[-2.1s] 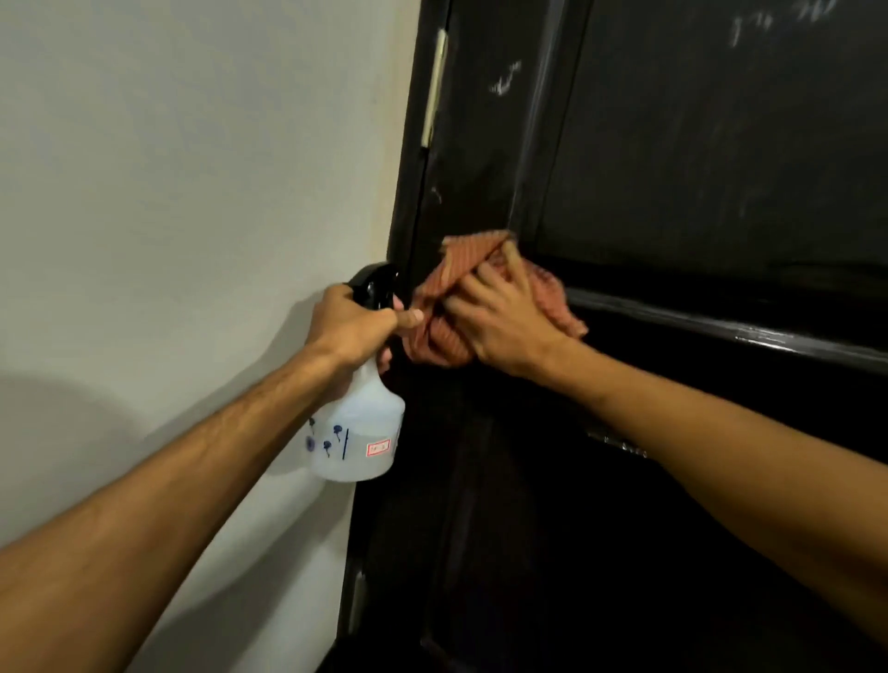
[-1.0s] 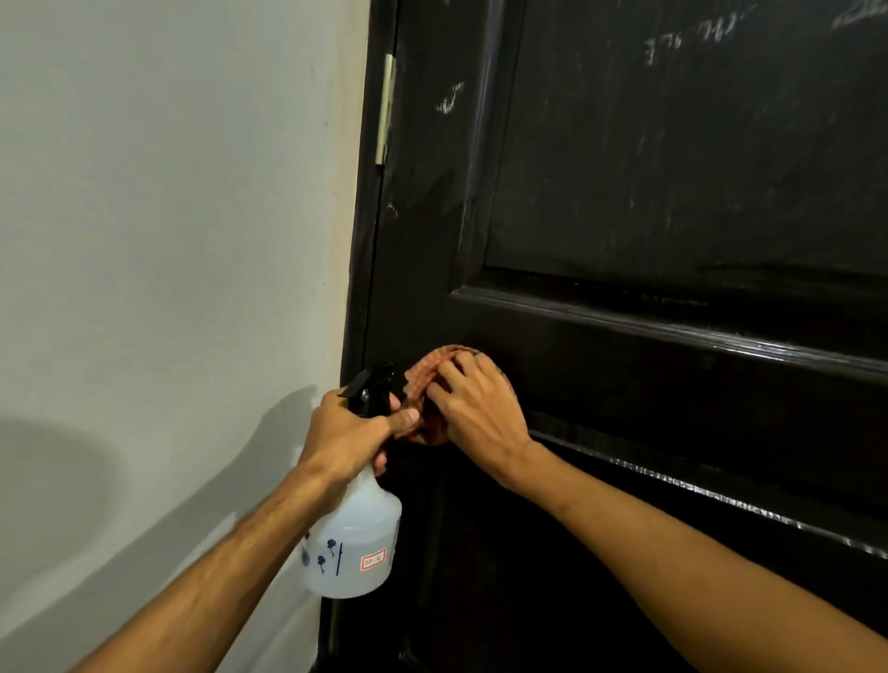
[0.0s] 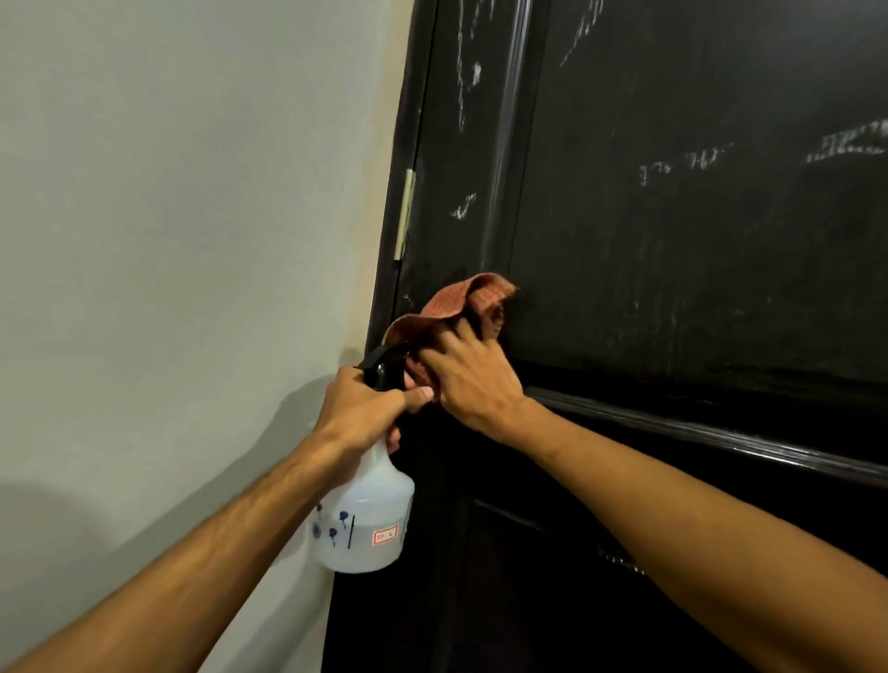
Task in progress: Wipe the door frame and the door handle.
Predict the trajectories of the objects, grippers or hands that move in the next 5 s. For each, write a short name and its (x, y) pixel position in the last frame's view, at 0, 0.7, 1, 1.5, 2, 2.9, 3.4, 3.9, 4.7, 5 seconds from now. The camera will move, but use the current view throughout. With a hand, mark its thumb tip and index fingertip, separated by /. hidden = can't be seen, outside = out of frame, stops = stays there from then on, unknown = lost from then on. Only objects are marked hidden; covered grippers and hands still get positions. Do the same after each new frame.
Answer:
translucent spray bottle with black trigger: (368, 486) (358, 467) (467, 473) (641, 499) hidden hidden hidden hidden (398, 460) (378, 429)
red checkered cloth: (451, 316) (470, 373) (710, 376) outside hidden hidden hidden hidden (695, 192) (561, 237)
left hand: (427, 392)/(413, 391) (420, 373)/(408, 369) (544, 372)/(524, 367) (754, 359)/(722, 358) unknown
right hand: (435, 380)/(433, 365) (486, 413)/(480, 393) (744, 441)/(735, 402) outside unknown

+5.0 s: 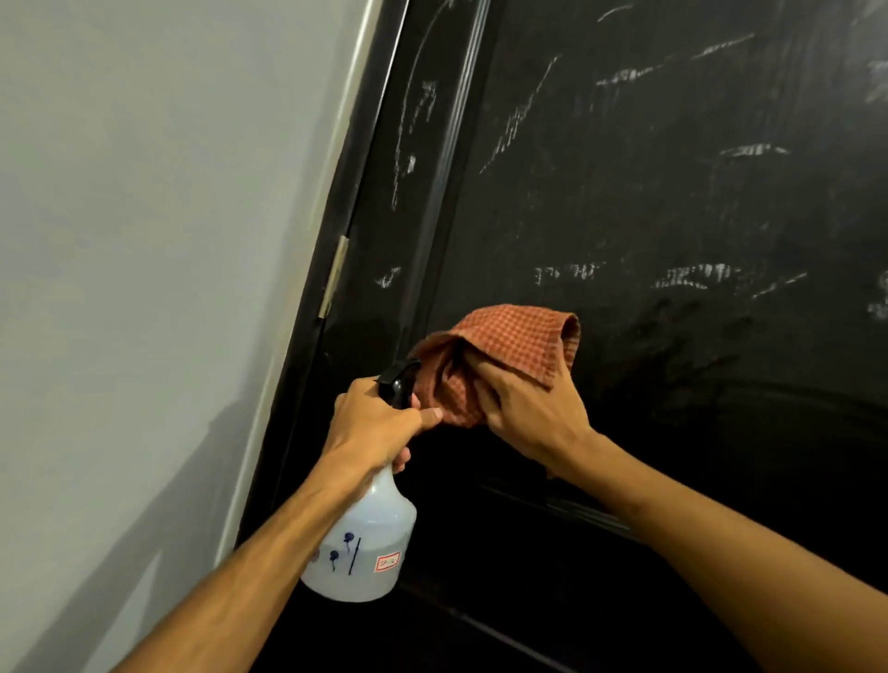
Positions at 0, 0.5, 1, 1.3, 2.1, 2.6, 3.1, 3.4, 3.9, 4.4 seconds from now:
translucent spray bottle with black trigger: (366, 508) (337, 483) (405, 524) (537, 555) (771, 632) (634, 523) (464, 407) (388, 417) (318, 418) (345, 434)
red checkered cloth: (497, 355) (411, 384) (638, 346) (752, 386) outside (862, 390) (586, 333) (495, 314) (380, 266) (438, 333)
left hand: (436, 407)/(419, 411) (399, 390)/(381, 391) (482, 425)/(464, 422) (624, 448)/(598, 445) (877, 528)/(844, 526) (709, 433)/(690, 434) (524, 337)/(516, 338) (442, 347)/(431, 342) (350, 340)/(345, 340) (394, 347)/(387, 347)
right hand: (483, 387)/(474, 354) (403, 406)/(390, 381) (621, 401)/(607, 356) (742, 430)/(728, 387) outside (774, 421)/(772, 408) (571, 370)/(561, 350) (474, 352)/(464, 334) (342, 315)/(340, 288) (447, 366)/(432, 341)

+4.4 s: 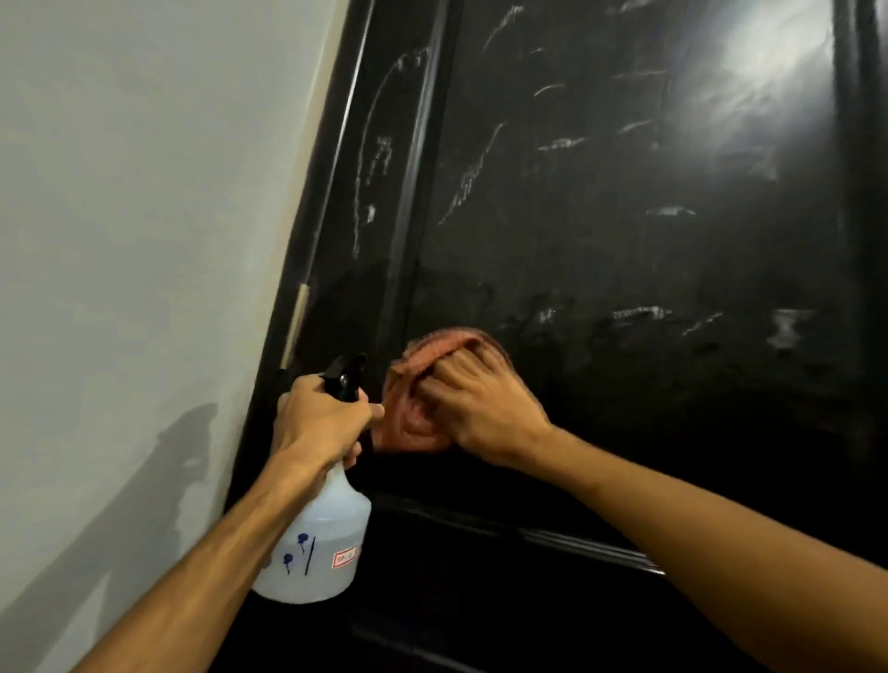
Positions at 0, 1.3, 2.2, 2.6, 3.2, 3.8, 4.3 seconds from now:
translucent spray bottle with black trigger: (319, 506) (557, 353) (443, 102) (457, 39) outside outside outside
red checkered cloth: (430, 382) (708, 287) (549, 72) outside outside outside outside
left hand: (376, 401)/(368, 402) (578, 318)/(575, 307) (473, 79)/(468, 85) outside/(479, 5) outside outside outside
right hand: (441, 419)/(425, 391) (670, 315)/(659, 286) (557, 82)/(525, 77) (542, 12)/(520, 1) outside outside outside

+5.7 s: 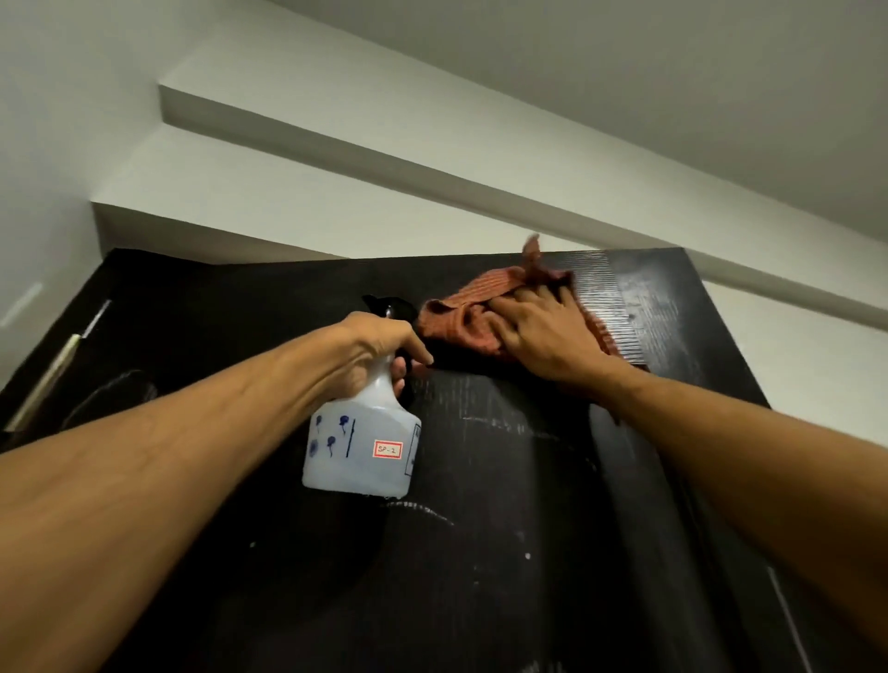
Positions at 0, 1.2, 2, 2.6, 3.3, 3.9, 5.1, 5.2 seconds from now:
translucent spray bottle with black trigger: (368, 419) (406, 384) (150, 369) (237, 381) (468, 378) (391, 366) outside outside
red checkered cloth: (502, 305) (582, 301) (315, 289) (469, 273) (604, 297) (617, 299) (160, 350) (115, 384)
left hand: (424, 368)/(422, 362) (460, 339)/(459, 336) (229, 319)/(225, 317) (310, 292)/(297, 315) (522, 295)/(511, 316) (464, 290)/(450, 309) (37, 300)/(38, 315) (19, 323)/(29, 337)
right hand: (489, 316)/(487, 310) (524, 309)/(533, 306) (238, 315)/(254, 302) (444, 268)/(443, 269) (566, 300)/(566, 307) (560, 301)/(566, 296) (59, 381)/(77, 364) (33, 422)/(47, 411)

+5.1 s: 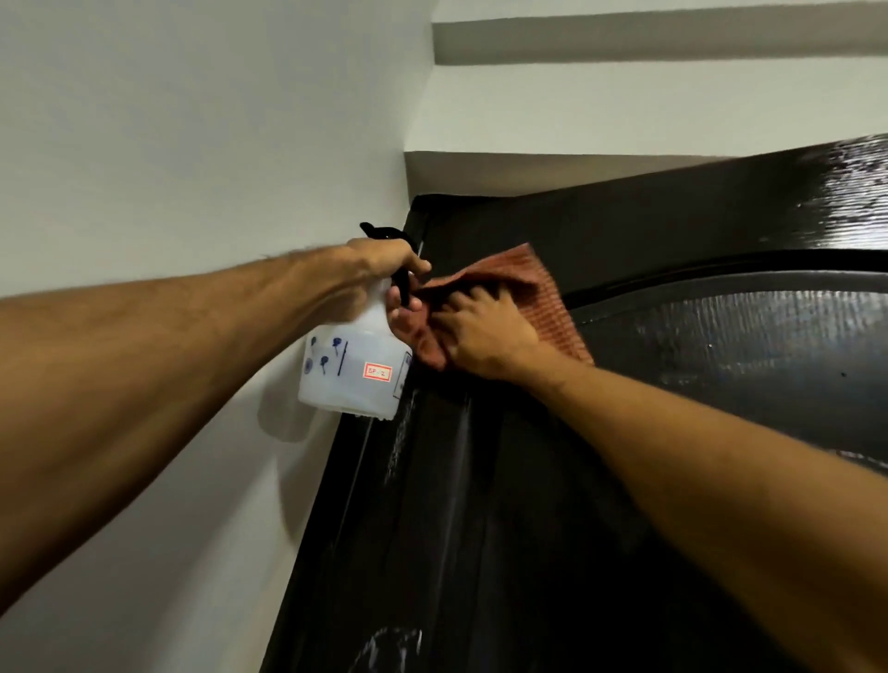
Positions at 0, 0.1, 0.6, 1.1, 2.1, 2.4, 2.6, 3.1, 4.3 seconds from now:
translucent spray bottle with black trigger: (359, 344) (354, 366) (434, 388) (848, 454) outside outside (769, 653) (376, 548) (255, 625)
red checkered cloth: (493, 305) (469, 336) (638, 335) outside outside outside outside (557, 457) (461, 459)
left hand: (423, 268)/(427, 280) (419, 287)/(419, 299) (520, 295)/(508, 315) outside outside outside (864, 482)/(837, 512) (470, 422)/(453, 435) (361, 492)/(353, 503)
right hand: (433, 334)/(433, 322) (429, 366)/(425, 359) (595, 357)/(581, 337) outside outside outside outside (521, 509)/(508, 478) (447, 494)/(444, 464)

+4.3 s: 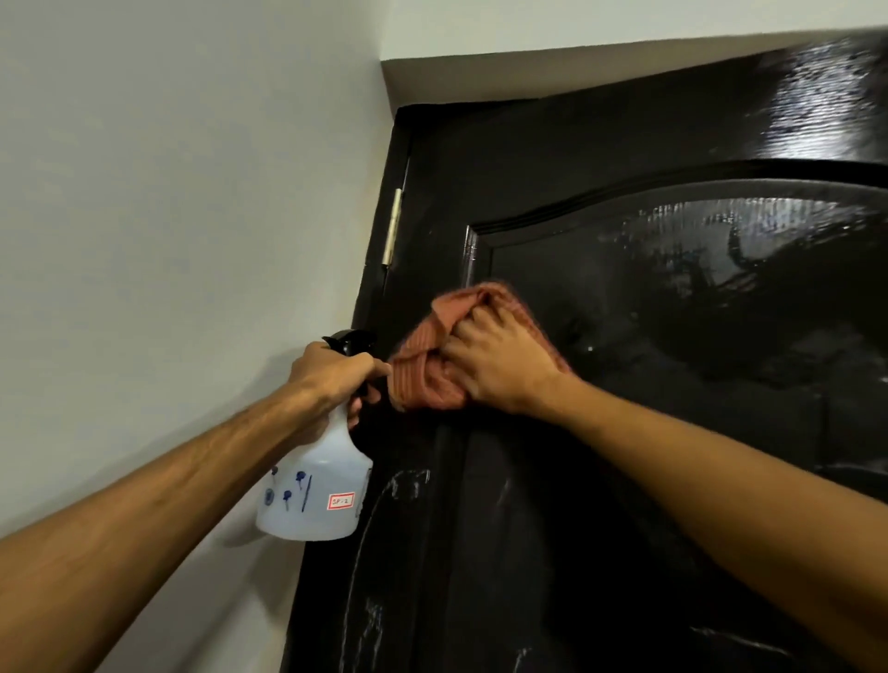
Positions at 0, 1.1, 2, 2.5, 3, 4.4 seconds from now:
translucent spray bottle with black trigger: (320, 458) (564, 466) outside outside outside outside
red checkered cloth: (465, 344) (774, 315) outside outside outside (584, 536)
left hand: (384, 370)/(380, 379) (641, 367)/(629, 383) outside outside outside (476, 568)/(461, 581)
right hand: (454, 370)/(452, 350) (756, 343)/(736, 317) outside outside outside (530, 584)/(510, 528)

